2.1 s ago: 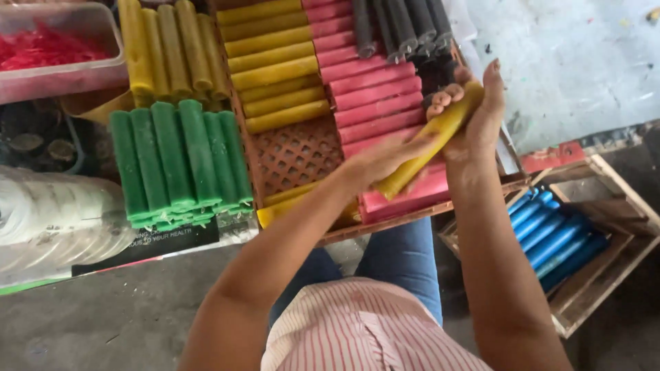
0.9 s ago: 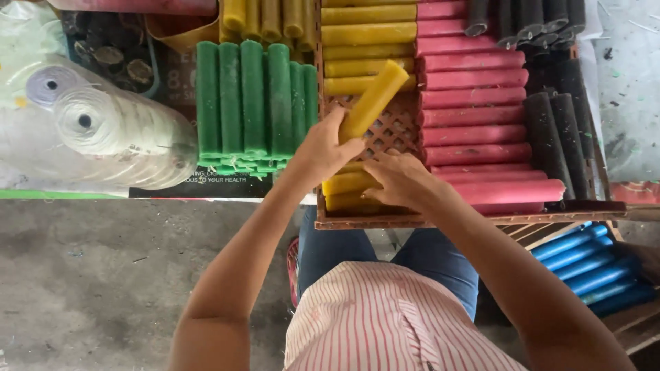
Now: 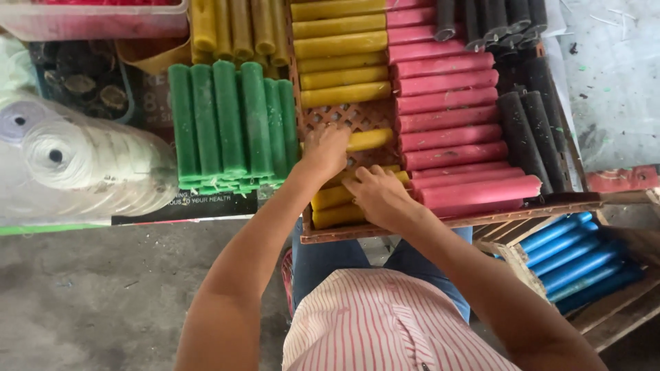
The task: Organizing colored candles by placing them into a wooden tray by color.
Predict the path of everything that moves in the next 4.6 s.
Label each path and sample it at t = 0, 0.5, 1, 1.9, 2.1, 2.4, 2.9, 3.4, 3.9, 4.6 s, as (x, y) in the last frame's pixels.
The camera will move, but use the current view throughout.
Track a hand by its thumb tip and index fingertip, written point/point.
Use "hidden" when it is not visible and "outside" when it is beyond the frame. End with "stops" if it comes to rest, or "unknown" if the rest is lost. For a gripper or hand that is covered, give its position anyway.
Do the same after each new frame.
yellow candle: (351, 143) (358, 152) (357, 155) (368, 159) (368, 159) (368, 159) (368, 159) (368, 159) (368, 159) (351, 162)
yellow candle: (346, 94) (346, 94) (346, 94) (363, 105) (449, 115) (492, 137) (560, 152) (483, 123) (343, 160) (330, 154)
left hand: (346, 155)/(346, 142) (343, 162)/(355, 147) (357, 158)/(364, 145) (372, 111)/(360, 118) (417, 127)/(426, 135) (467, 135)/(480, 155) (546, 201)/(545, 188) (445, 154)/(464, 127) (331, 172)/(341, 156) (312, 176)/(317, 150)
right hand: (357, 202)/(351, 187) (356, 202)/(349, 185) (373, 178)/(367, 166) (406, 154)/(399, 132) (413, 149)/(405, 118) (618, 69)/(619, 64) (651, 79)/(614, 88) (560, 75)/(562, 55) (439, 124)/(427, 115) (371, 154)/(372, 142)

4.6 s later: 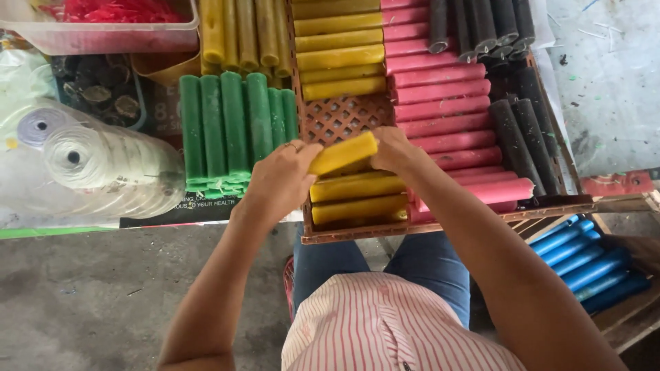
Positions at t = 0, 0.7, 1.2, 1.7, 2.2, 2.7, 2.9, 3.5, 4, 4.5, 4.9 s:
yellow candle: (332, 158) (332, 141) (351, 153) (358, 165) stops
yellow candle: (344, 89) (344, 89) (344, 89) (344, 89) (344, 89) (351, 94) (384, 102) (532, 145) (594, 148) (577, 151) (466, 136)
left hand: (315, 178)/(320, 154) (316, 169)/(321, 138) (335, 173)/(343, 143) (351, 174)/(356, 159) (347, 121)/(346, 114) (345, 105)/(333, 104) (367, 105)/(365, 117) (499, 184)/(499, 143) (578, 187)/(569, 180) (557, 201)/(586, 154) (453, 168)/(470, 126)
right hand: (372, 160)/(373, 149) (368, 168)/(367, 151) (372, 170)/(372, 162) (453, 145)/(449, 127) (449, 152)/(443, 131) (468, 155)/(460, 137) (446, 152)/(439, 132) (624, 90)/(601, 83) outside (629, 87)/(608, 84) (515, 83)/(503, 86)

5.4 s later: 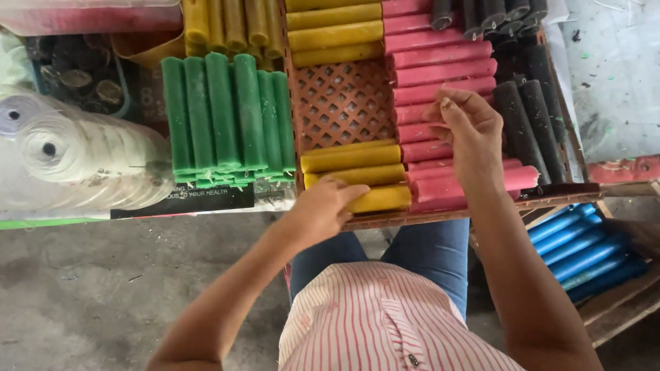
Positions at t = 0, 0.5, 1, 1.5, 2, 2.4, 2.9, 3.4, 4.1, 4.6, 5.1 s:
yellow candle: (335, 36) (335, 36) (338, 37) (407, 82) (478, 121) (526, 165) (584, 140) (568, 146) (345, 184) (364, 179) (353, 186)
left hand: (350, 218)/(366, 190) (354, 193)/(359, 182) (325, 55)/(322, 33) (394, 121)/(376, 92) (447, 183)/(453, 164) (484, 190)/(488, 196) (541, 183)/(543, 173) (458, 166)/(460, 175) (333, 201)/(347, 170) (360, 183)/(362, 161) (322, 89)/(316, 59)
right hand: (444, 104)/(439, 95) (443, 115)/(437, 111) (463, 123)/(452, 115) (406, 148)/(398, 114) outside/(633, 58) (618, 99)/(587, 77) outside/(623, 46) outside/(637, 52) (487, 90)/(491, 82) (483, 100)/(483, 92) (507, 108)/(502, 100)

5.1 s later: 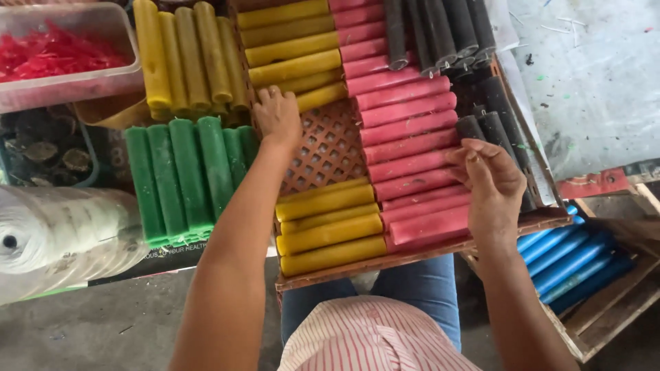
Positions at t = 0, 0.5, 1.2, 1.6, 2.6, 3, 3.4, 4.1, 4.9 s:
yellow candle: (307, 102) (353, 148) (449, 213) (457, 227) (327, 220) (331, 218) (325, 220) stops
yellow candle: (295, 67) (295, 67) (295, 67) (295, 67) (295, 67) (295, 67) (298, 67) (412, 128) (501, 177)
left hand: (296, 130)/(287, 102) (340, 163)/(335, 157) (414, 190)/(427, 205) (480, 206)/(473, 212) (320, 226)/(331, 195) (332, 219)/(333, 186) (285, 83)/(284, 51) (369, 145)/(366, 161) (481, 218)/(484, 183)
right hand: (466, 155)/(462, 145) (371, 215)/(361, 182) (479, 213)/(450, 171) (506, 136)/(500, 126) (467, 135)/(454, 126) (470, 142)/(459, 133) (453, 163)/(444, 151) (352, 224)/(341, 191) (562, 107)/(548, 107)

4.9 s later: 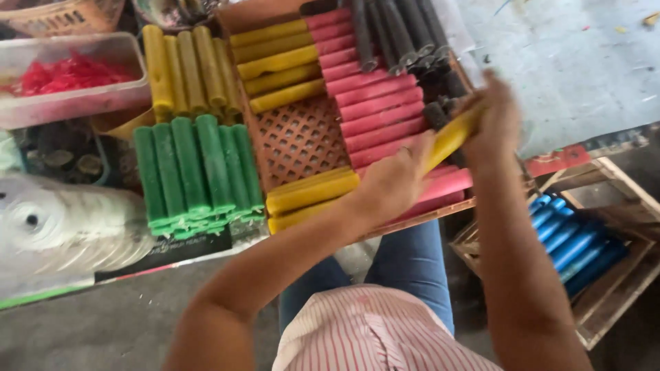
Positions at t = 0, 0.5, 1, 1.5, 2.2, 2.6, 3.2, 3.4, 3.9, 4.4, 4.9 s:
yellow candle: (449, 139) (428, 132) (363, 138) (282, 167) (305, 178) (314, 215) (306, 209) stops
yellow candle: (288, 96) (288, 96) (288, 96) (288, 96) (288, 96) (288, 96) (288, 96) (290, 98) (363, 113) (437, 130) (426, 116)
left hand: (434, 173)/(435, 145) (416, 172)/(407, 136) (334, 148)/(347, 149) (264, 198)/(267, 176) (282, 205)/(285, 181) (292, 237)/(292, 211) (278, 100)/(275, 87) (278, 119)/(267, 101) (323, 134)/(337, 143) (414, 169)/(414, 133) (398, 132)/(394, 92)
right hand: (487, 75)/(479, 78) (475, 75)/(470, 82) (502, 92)/(494, 71) (370, 165)/(371, 149) (406, 144)/(418, 147) (418, 138)/(412, 130) (392, 141)/(385, 141) (405, 144)/(404, 149) (307, 190)/(294, 152) (500, 72)/(475, 77) (477, 63)/(473, 69)

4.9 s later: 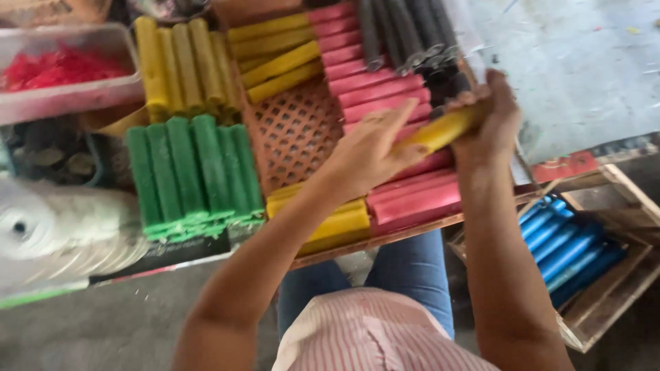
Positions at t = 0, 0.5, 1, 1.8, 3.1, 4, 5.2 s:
yellow candle: (441, 131) (294, 159) (312, 167) (312, 171) (312, 171) (312, 171) hidden
yellow candle: (285, 81) (285, 81) (285, 81) (303, 99) (303, 173) (317, 169) (317, 169)
yellow candle: (280, 64) (280, 64) (280, 64) (280, 64) (280, 64) (289, 70) (346, 123)
left hand: (413, 148)/(409, 105) (296, 165)/(306, 147) (295, 169)/(315, 163) (311, 107)/(301, 123) (304, 178)/(308, 163) (271, 89)/(265, 74) (329, 158)/(331, 123)
right hand: (495, 75)/(491, 81) (447, 102)/(440, 95) (447, 109)/(438, 102) (413, 124)/(399, 125) (374, 136)/(375, 127) (427, 140)/(418, 132) (444, 113)/(457, 93)

